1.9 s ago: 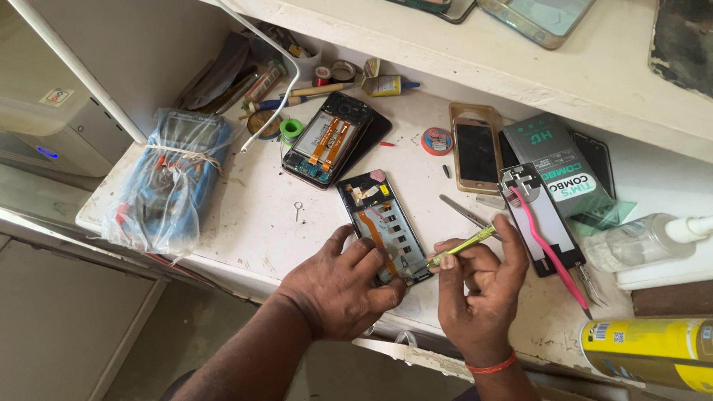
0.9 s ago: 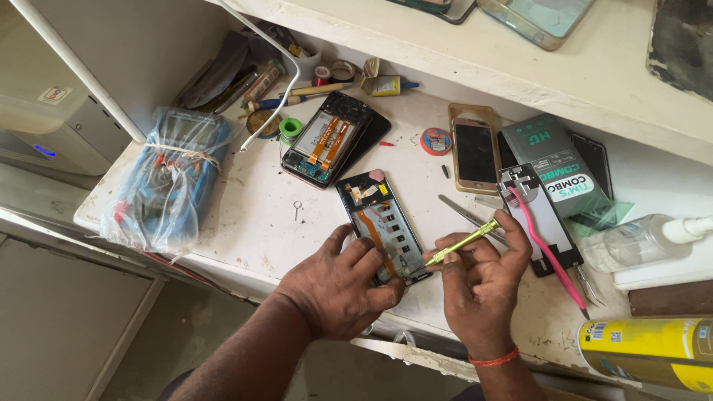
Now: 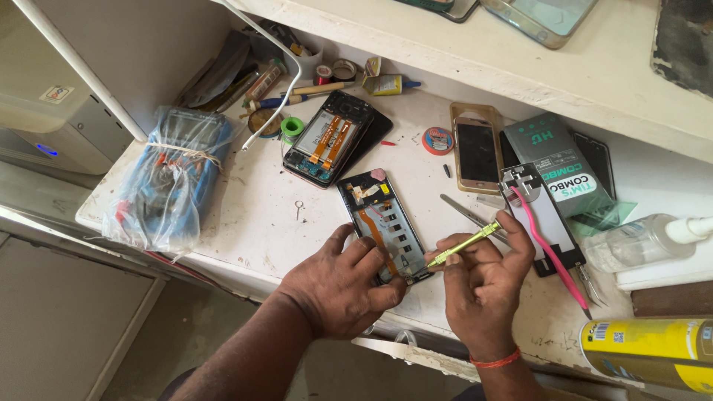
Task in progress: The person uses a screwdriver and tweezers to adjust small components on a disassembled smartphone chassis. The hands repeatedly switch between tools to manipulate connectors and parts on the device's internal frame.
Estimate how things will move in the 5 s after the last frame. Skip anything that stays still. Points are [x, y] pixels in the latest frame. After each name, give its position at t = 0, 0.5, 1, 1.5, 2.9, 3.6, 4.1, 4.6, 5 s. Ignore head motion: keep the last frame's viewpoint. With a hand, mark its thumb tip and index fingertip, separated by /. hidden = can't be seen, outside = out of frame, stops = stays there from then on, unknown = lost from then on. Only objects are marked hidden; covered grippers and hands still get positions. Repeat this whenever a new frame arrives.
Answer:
lime-green precision screwdriver: [463, 245] [463, 246] [464, 246] [473, 240] [474, 280] stops
right hand: [453, 256]/[498, 216] [451, 257]/[497, 219] [452, 259]/[498, 220] [464, 249]/[517, 211] [455, 282]/[492, 267] [455, 282]/[494, 265] [456, 281]/[496, 265] [455, 282]/[495, 266] [458, 282]/[504, 261]

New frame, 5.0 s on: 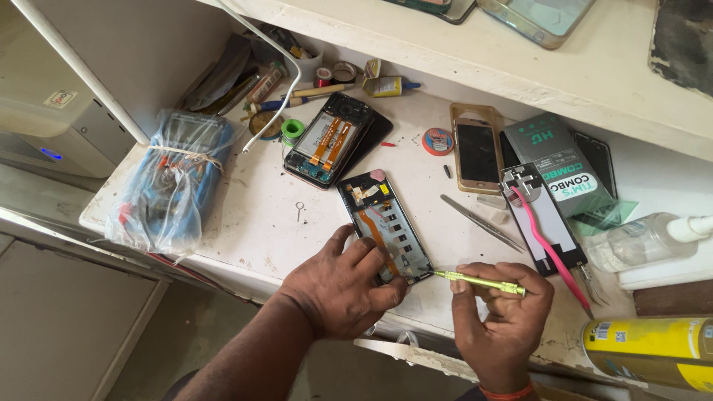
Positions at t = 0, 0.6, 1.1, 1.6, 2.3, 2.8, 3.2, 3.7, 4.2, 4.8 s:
lime-green precision screwdriver: [479, 282] [474, 280] [477, 280] [471, 282] [472, 280] [473, 283] [473, 280] [476, 281] [475, 278] [453, 264]
right hand: [458, 284]/[505, 263] [456, 282]/[496, 262] [457, 283]/[500, 263] [454, 286]/[494, 264] [452, 283]/[492, 263] [454, 286]/[496, 265] [454, 286]/[493, 264] [458, 286]/[498, 263] [456, 285]/[498, 258] [439, 275]/[465, 224]

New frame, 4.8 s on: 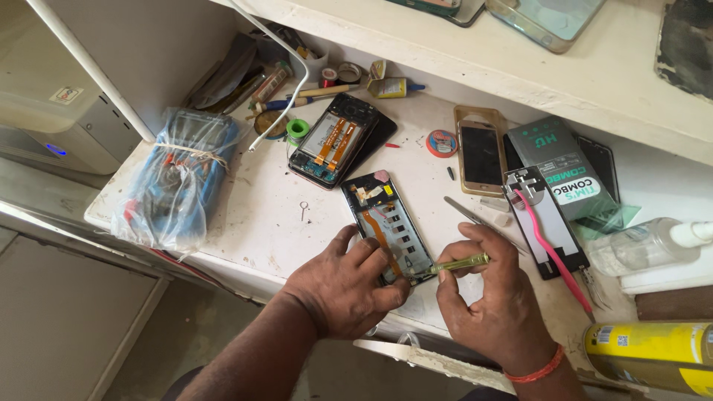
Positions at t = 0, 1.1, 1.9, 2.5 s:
lime-green precision screwdriver: [457, 265] [447, 254] [463, 254] [461, 254]
right hand: [442, 275]/[469, 225] [432, 264]/[442, 213] [444, 263]/[466, 209] [441, 263]/[464, 211]

